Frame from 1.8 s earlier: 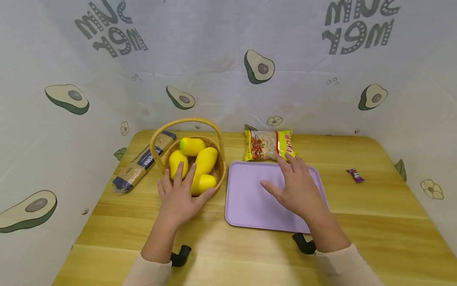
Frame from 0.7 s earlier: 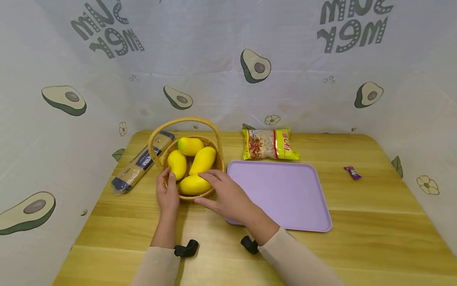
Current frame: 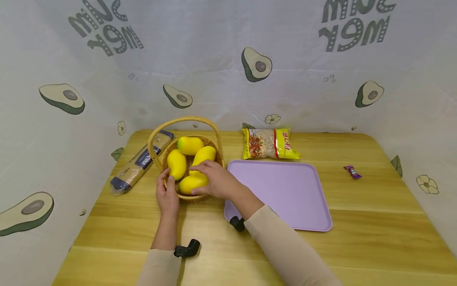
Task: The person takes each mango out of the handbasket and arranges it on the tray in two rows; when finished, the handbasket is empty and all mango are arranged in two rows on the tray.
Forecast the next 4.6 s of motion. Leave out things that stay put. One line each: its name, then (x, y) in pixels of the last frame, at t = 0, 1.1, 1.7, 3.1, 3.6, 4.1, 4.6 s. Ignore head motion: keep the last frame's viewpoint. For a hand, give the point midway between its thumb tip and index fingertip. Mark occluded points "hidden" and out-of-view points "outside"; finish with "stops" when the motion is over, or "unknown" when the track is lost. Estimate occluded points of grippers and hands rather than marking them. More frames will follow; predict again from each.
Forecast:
yellow mango: (194, 184) (193, 185) (192, 178) (234, 183) (239, 167) (235, 166) (235, 167)
right hand: (198, 182) (198, 185) (199, 175) (240, 170) (248, 153) stops

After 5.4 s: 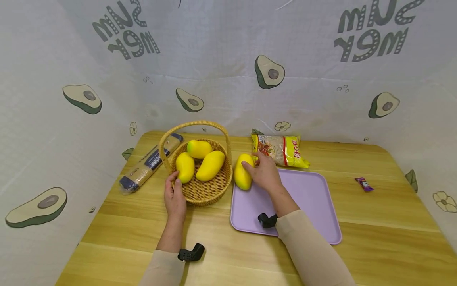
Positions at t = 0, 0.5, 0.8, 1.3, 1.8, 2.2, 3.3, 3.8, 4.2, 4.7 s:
yellow mango: (210, 165) (210, 165) (210, 165) (210, 165) (209, 164) (209, 163) (208, 165) (205, 161) (202, 166) (205, 175)
right hand: (256, 159) (250, 158) (227, 173) (208, 161) (209, 158) (209, 157) (211, 159) (207, 156) (207, 158) (208, 164)

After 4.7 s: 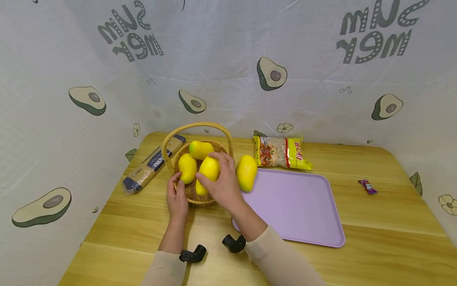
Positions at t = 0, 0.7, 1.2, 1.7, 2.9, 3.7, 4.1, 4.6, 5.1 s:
yellow mango: (207, 176) (227, 194) (272, 175) (281, 173) (283, 182) (285, 182) stops
right hand: (210, 165) (228, 184) (275, 162) (289, 162) (297, 173) (300, 174) stops

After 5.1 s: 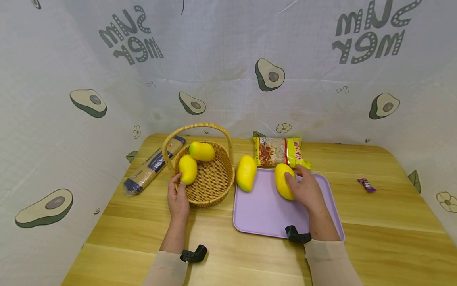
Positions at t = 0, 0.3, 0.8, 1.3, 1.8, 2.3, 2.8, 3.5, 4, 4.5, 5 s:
yellow mango: (188, 169) (188, 169) (188, 169) (188, 169) (187, 169) (187, 169) (187, 169) (187, 169) (191, 174) (200, 178) (202, 172)
right hand: (301, 170) (290, 167) (248, 184) (209, 184) (198, 164) (195, 164) (192, 163) (192, 164) (195, 171) (202, 174) (206, 169)

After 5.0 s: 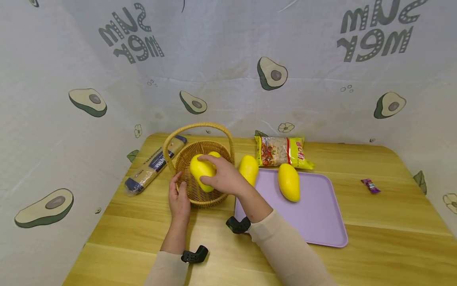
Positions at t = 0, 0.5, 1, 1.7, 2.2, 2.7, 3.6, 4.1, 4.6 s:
yellow mango: (203, 172) (205, 182) (219, 184) (247, 176) (253, 177) (251, 194) (245, 210) stops
right hand: (207, 169) (212, 176) (227, 175) (255, 168) (262, 169) (259, 185) (254, 201) stops

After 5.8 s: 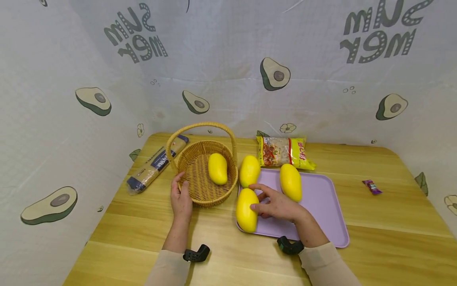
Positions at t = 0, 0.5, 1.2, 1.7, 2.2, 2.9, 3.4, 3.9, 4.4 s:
right hand: (258, 198) (258, 198) (255, 190) (220, 188) (215, 162) (220, 157) stops

